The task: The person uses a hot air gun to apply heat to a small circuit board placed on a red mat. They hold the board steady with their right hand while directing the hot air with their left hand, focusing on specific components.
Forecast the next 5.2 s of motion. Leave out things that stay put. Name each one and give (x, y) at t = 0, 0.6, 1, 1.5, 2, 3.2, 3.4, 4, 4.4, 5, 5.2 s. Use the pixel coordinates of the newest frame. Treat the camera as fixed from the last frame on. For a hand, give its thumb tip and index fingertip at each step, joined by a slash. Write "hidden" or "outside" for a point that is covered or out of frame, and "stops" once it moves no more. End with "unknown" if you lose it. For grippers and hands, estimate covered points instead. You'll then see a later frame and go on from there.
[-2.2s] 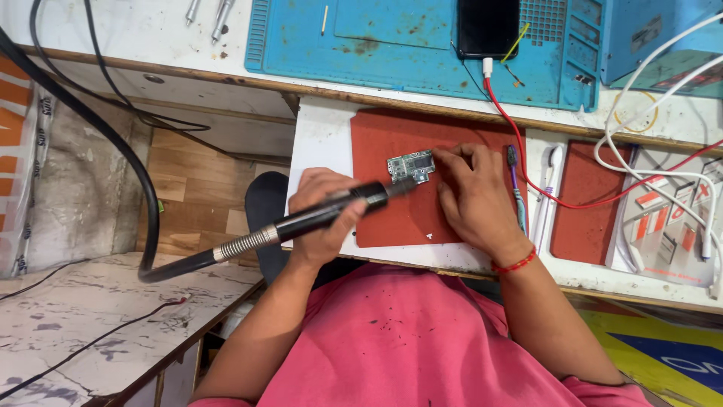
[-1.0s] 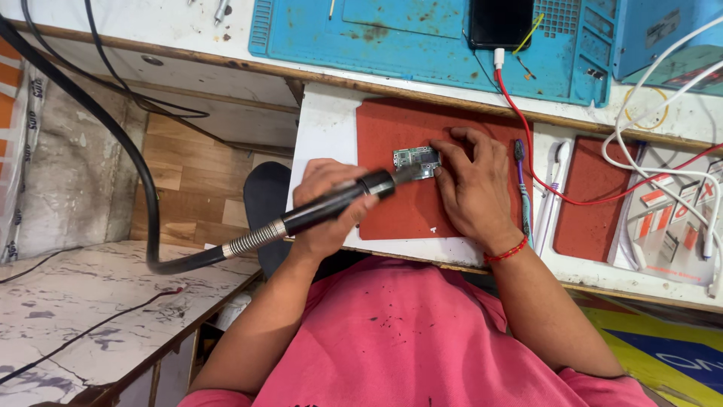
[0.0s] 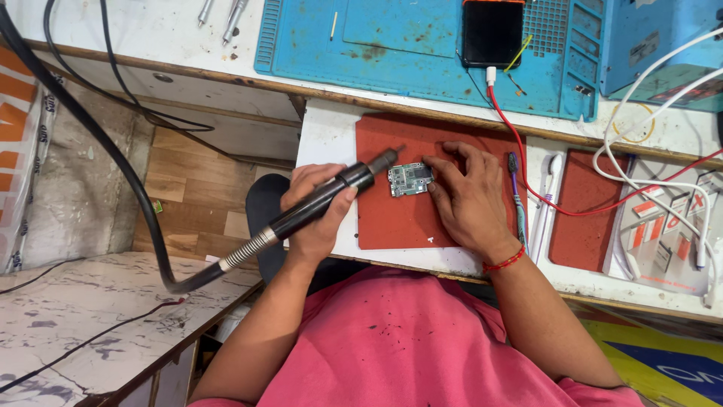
black hot air gun: (317, 203) (325, 220) (321, 211) (323, 217) (330, 217) (312, 217) (311, 213) (314, 208) (317, 214) (308, 209) (308, 209)
small green circuit board: (411, 179) (410, 176) (412, 177) (411, 175) (412, 175) (417, 167) stops
left hand: (354, 191)/(341, 171) (372, 214)/(364, 193) (365, 202)/(355, 183) (371, 211)/(359, 188) (376, 213)/(366, 191) (354, 206)/(350, 193) (351, 200)/(344, 186) (352, 193)/(343, 179) (358, 201)/(350, 190) (348, 191)/(341, 180) (345, 188)/(336, 175)
right hand: (432, 187)/(427, 158) (431, 186)/(428, 157) (433, 184)/(431, 156) (433, 183)/(432, 158) (435, 182)/(429, 156) (435, 183)/(422, 145) (438, 184)/(421, 146) (440, 180)/(418, 146) (441, 179)/(427, 143) stops

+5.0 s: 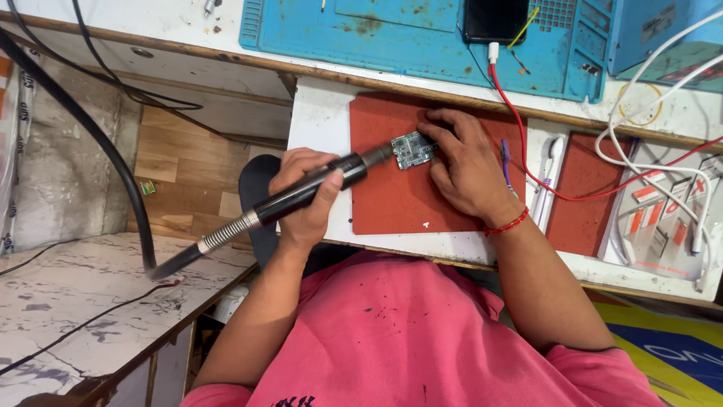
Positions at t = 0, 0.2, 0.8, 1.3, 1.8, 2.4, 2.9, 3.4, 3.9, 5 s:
black hot air gun: (299, 193) (299, 193) (310, 202) (307, 197) (308, 194) (315, 202) (313, 204) (306, 199) stops
small green circuit board: (413, 149) (412, 148) (404, 153) (401, 159) (402, 159) (400, 156) (403, 152) (408, 148) (411, 147) (413, 145)
left hand: (340, 174)/(334, 163) (338, 171)/(328, 158) (358, 197)/(351, 175) (355, 185)/(345, 170) (355, 181)/(341, 163) (365, 198)/(353, 173) (361, 195)/(352, 174) (353, 186)/(342, 171) stops
right hand: (441, 160)/(422, 125) (440, 158)/(422, 123) (432, 164)/(420, 131) (427, 162)/(417, 134) (425, 162)/(418, 135) (427, 161)/(418, 134) (429, 155)/(422, 129) (433, 152)/(429, 125) (436, 152)/(431, 124) (429, 163)/(427, 121)

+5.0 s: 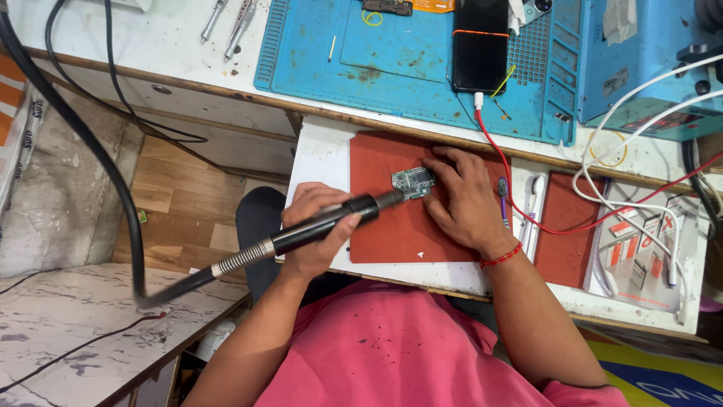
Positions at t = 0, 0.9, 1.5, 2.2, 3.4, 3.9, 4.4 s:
small green circuit board: (415, 182) (409, 187) (403, 197) (403, 198) (401, 196) (404, 195) (407, 192)
right hand: (429, 198)/(427, 160) (435, 190)/(426, 165) (423, 198)/(417, 176) (423, 199)/(418, 177) (423, 201)/(419, 178) (424, 198)/(421, 176) (428, 197)/(424, 173)

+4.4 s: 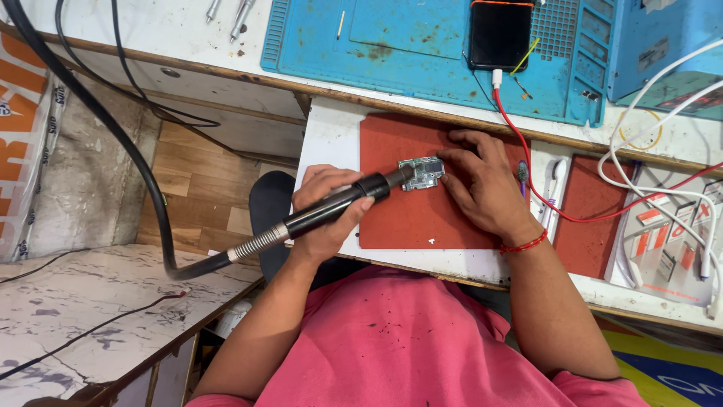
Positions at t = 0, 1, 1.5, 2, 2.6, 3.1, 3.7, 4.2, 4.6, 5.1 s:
left hand: (371, 201)/(358, 181) (363, 201)/(355, 183) (360, 193)/(348, 177) (359, 191)/(345, 175) (369, 212)/(359, 190) (367, 207)/(356, 188) (371, 207)/(359, 187) (369, 209)/(360, 190) (365, 197)/(352, 182) (365, 208)/(357, 191)
right hand: (444, 178)/(441, 153) (437, 191)/(435, 152) (439, 186)/(437, 149) (446, 184)/(437, 149) (446, 182)/(439, 149) (437, 182)/(441, 148) (428, 190)/(445, 163) (436, 186)/(442, 155) (453, 181)/(437, 149) (450, 186)/(433, 153)

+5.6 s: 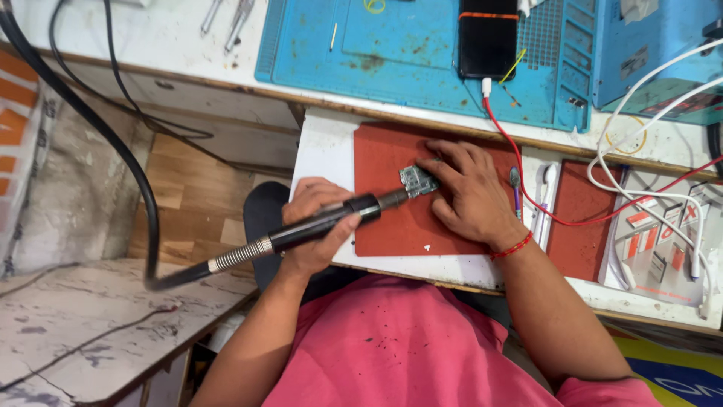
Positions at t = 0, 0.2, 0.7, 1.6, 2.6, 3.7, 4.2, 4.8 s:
left hand: (358, 216)/(349, 200) (364, 221)/(356, 206) (365, 219)/(355, 203) (354, 211)/(342, 199) (354, 213)/(343, 200) (350, 208)/(336, 193) (360, 222)/(346, 204) (352, 214)/(339, 195)

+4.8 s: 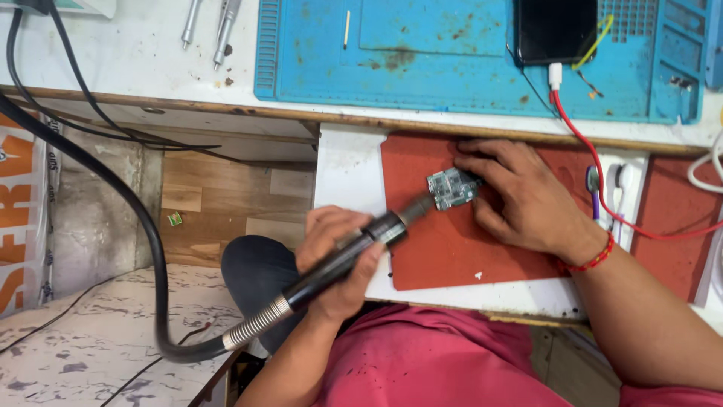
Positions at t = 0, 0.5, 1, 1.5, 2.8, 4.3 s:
black hot air gun: (334, 268) (334, 270) (330, 272) (321, 282) (327, 276) (324, 271)
left hand: (381, 246)/(363, 222) (381, 245)/(366, 228) (380, 246)/(365, 228) (368, 257)/(358, 241) (376, 250)/(359, 232) (373, 240)/(358, 223)
right hand: (482, 202)/(459, 157) (485, 198)/(458, 160) (482, 201)/(454, 170) (485, 189)/(480, 188) (479, 201)/(454, 167) (475, 206)/(454, 171)

